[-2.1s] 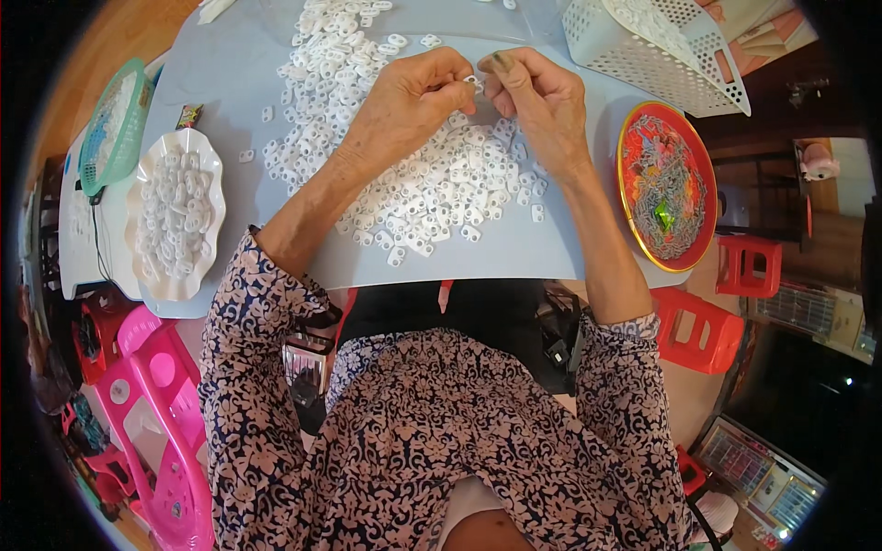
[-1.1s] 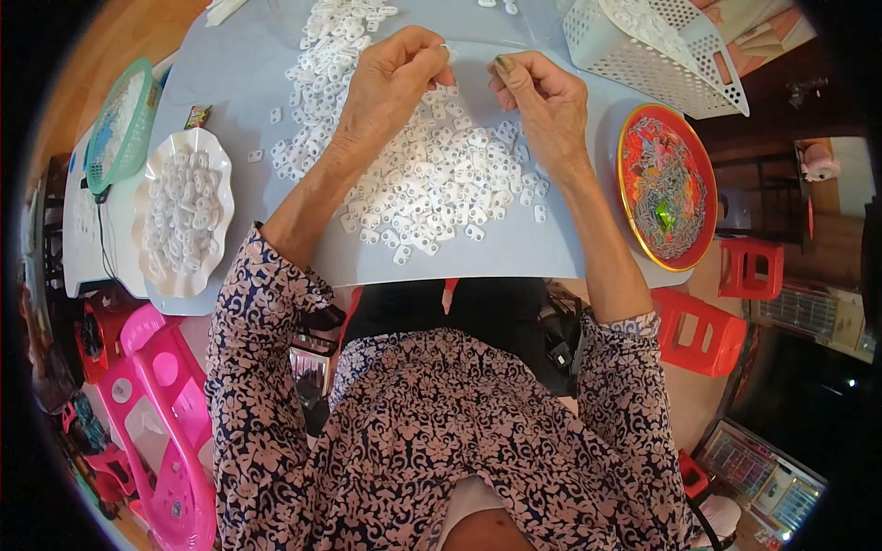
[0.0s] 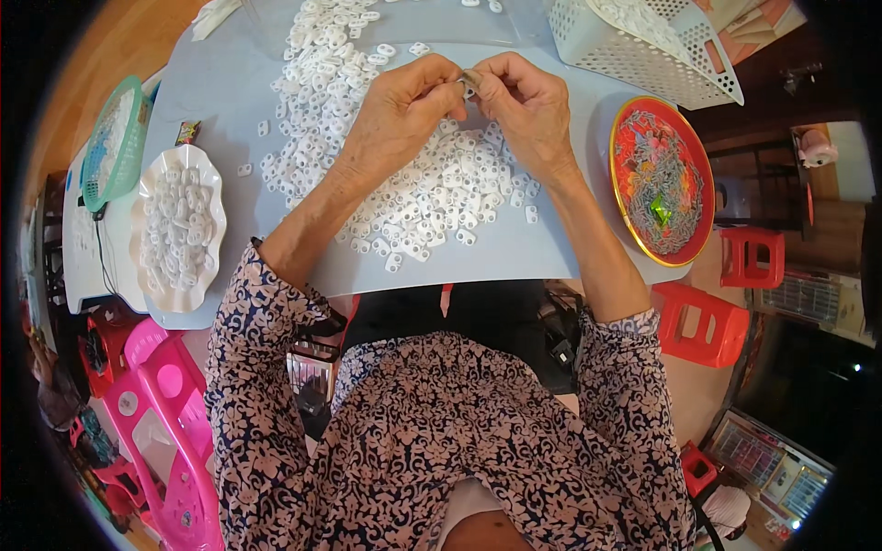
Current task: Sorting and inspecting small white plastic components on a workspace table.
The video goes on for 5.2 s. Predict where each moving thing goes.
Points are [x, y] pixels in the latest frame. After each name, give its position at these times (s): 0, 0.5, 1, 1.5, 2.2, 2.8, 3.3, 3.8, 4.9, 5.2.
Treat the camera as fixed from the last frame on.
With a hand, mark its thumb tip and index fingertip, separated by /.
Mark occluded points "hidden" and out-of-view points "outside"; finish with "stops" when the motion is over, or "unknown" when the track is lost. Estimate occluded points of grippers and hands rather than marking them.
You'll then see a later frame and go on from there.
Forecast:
small white plastic shell: [467, 87] [437, 59] [507, 44] [511, 49] [480, 61] [431, 53] [387, 53] [384, 53] [397, 74] [408, 83]
left hand: [452, 88]/[458, 97] [425, 58]/[439, 64] [464, 67]/[467, 70] [462, 71]/[461, 70] [448, 90]/[449, 86] [428, 59]/[433, 79] [381, 61]/[392, 75] [376, 62]/[386, 77] [387, 80]/[394, 96] [398, 87]/[403, 101]
right hand: [472, 76]/[470, 86] [487, 62]/[483, 67] [515, 47]/[506, 45] [521, 43]/[504, 46] [492, 59]/[479, 57] [491, 60]/[475, 64] [455, 78]/[443, 70] [446, 50]/[432, 46] [499, 92]/[497, 86] [492, 100]/[491, 93]

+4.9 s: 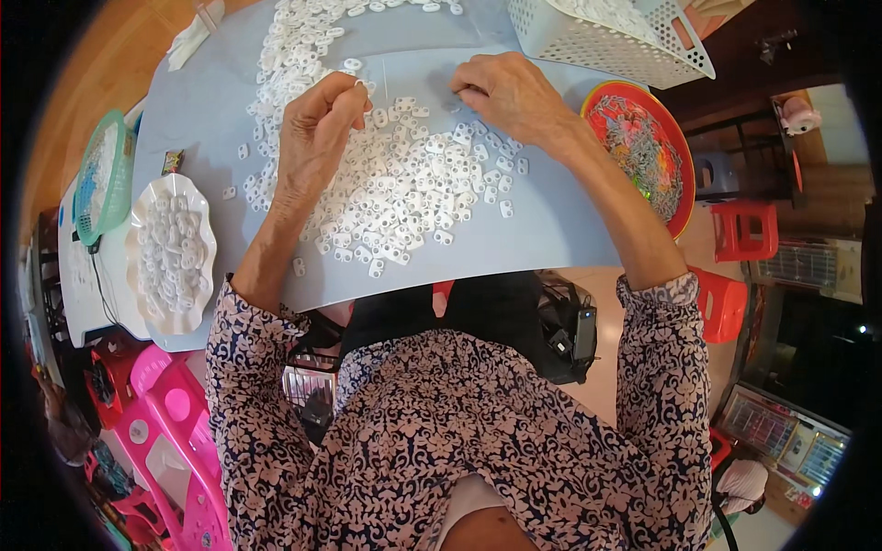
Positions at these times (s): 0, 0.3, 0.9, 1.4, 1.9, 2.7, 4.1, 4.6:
small white plastic shell: [365, 87] [376, 94] [396, 102] [387, 91] [378, 90] hidden [412, 89] [403, 95]
small white plastic cover: hidden hidden hidden hidden hidden hidden [388, 112] [381, 81]
left hand: [356, 94]/[364, 108] [367, 99]/[374, 111] [382, 109]/[381, 127] [378, 97]/[388, 111] [370, 95]/[381, 104] [299, 60]/[318, 69] [380, 111]/[378, 108] [373, 89]/[384, 89]
right hand: [468, 93]/[466, 87] [461, 101]/[460, 94] [404, 91]/[405, 97] [396, 86]/[399, 92] [418, 75]/[420, 89] [388, 103]/[381, 98] [421, 90]/[418, 82] [411, 98]/[403, 78]

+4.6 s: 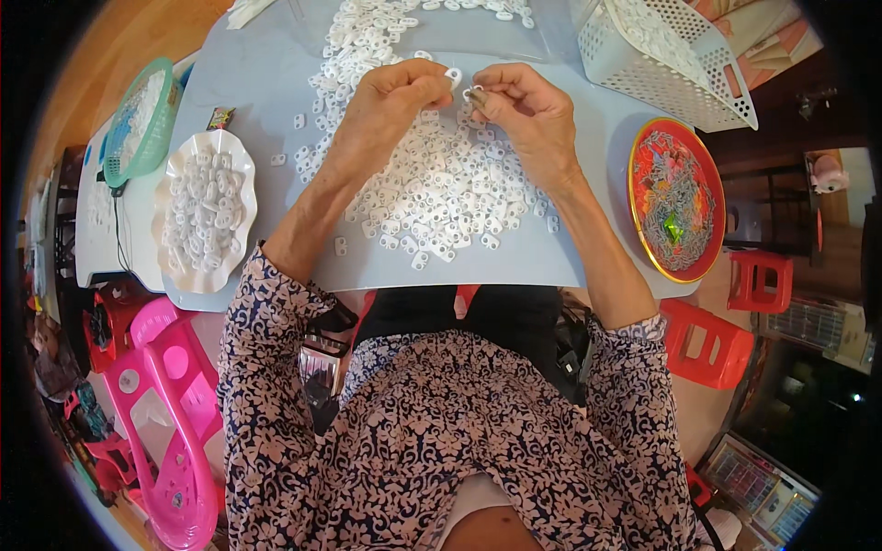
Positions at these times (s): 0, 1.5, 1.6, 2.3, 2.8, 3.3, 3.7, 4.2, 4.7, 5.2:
small white plastic cover: [452, 77] [465, 88] [465, 88] [472, 100] [472, 107] [473, 91] hidden hidden hidden hidden
left hand: [443, 84]/[453, 85] [444, 88]/[445, 112] [444, 87]/[445, 112] [453, 100]/[447, 121] [453, 102]/[446, 128] [458, 101]/[453, 113] [460, 124]/[461, 133] [506, 176]/[500, 174] [511, 183]/[499, 178] [509, 181]/[490, 180]
right hand: [479, 100]/[475, 79] [459, 113]/[464, 79] [457, 115]/[463, 80] [461, 119]/[473, 97] [464, 123]/[475, 102] [480, 100]/[469, 92] [612, 26]/[606, 16] [449, 48]/[443, 34] [435, 71]/[435, 67] [458, 90]/[449, 81]

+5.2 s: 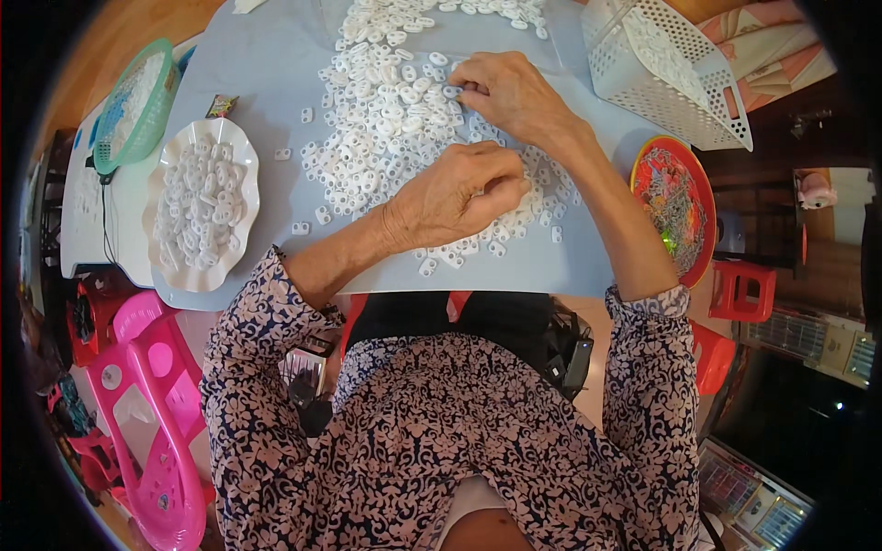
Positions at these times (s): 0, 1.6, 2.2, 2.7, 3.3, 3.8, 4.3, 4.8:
small white plastic shell: [451, 91] hidden [479, 92] [479, 104] [469, 107] [476, 120] stops
left hand: [520, 191]/[500, 190] [475, 113]/[480, 125] [469, 106]/[469, 111] [469, 118]/[468, 123] [462, 114]/[471, 116] [468, 131]/[473, 132] stops
right hand: [468, 96]/[459, 86] [480, 107]/[482, 104] [493, 93]/[482, 92] [493, 106]/[486, 98] [530, 88]/[525, 87] [530, 75]/[525, 68] [526, 78]/[520, 66] [536, 79]/[527, 78]

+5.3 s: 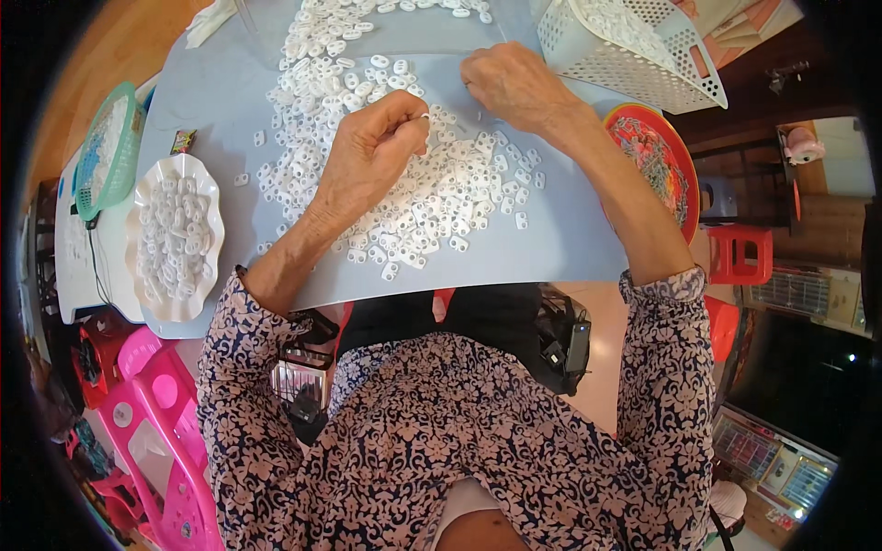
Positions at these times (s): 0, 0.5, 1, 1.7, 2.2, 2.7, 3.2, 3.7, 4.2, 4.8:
small white plastic shell: [426, 117] [428, 114] [428, 115] [433, 116] [431, 110] [436, 110] [440, 105] [461, 83] [454, 85] [509, 50]
left hand: [421, 125]/[424, 127] [414, 116]/[423, 119] [417, 119]/[423, 124] [420, 118]/[422, 132] [419, 113]/[425, 119] [428, 115]/[434, 122] [432, 109]/[443, 112] [385, 73]/[392, 76] [414, 65]/[402, 59] [470, 108]/[472, 101]
right hand: [482, 79]/[486, 85] [445, 99]/[436, 95] [439, 99]/[435, 79] [438, 104]/[434, 104] [444, 91]/[439, 98] [444, 98]/[442, 108] [454, 96]/[446, 103] [466, 85]/[463, 82] [459, 89]/[457, 85] [521, 49]/[512, 48]

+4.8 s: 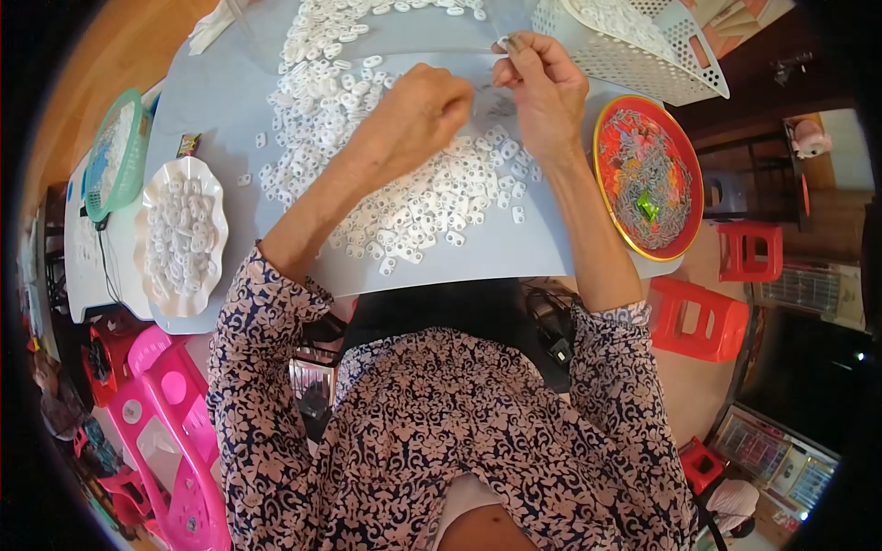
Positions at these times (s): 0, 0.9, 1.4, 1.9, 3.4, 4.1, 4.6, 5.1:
small white plastic shell: [499, 47] [473, 63] [457, 73] [442, 88] [440, 90] [435, 96] [439, 100] [445, 99]
small white plastic cover: hidden [450, 94] [440, 95] [423, 80] [438, 76] [434, 81] [438, 88] [444, 94]
left hand: [462, 106]/[465, 98] [440, 96]/[453, 95] [430, 88]/[440, 85] [413, 79]/[421, 68] [425, 82]/[440, 93] [418, 83]/[418, 105] [423, 84]/[427, 103] [427, 91]/[427, 110]
right hand: [511, 45]/[503, 45] [484, 62]/[473, 62] [467, 73]/[457, 71] [452, 88]/[442, 79] [452, 87]/[452, 67] [445, 93]/[442, 69] [437, 111]/[434, 79] [437, 114]/[443, 90]

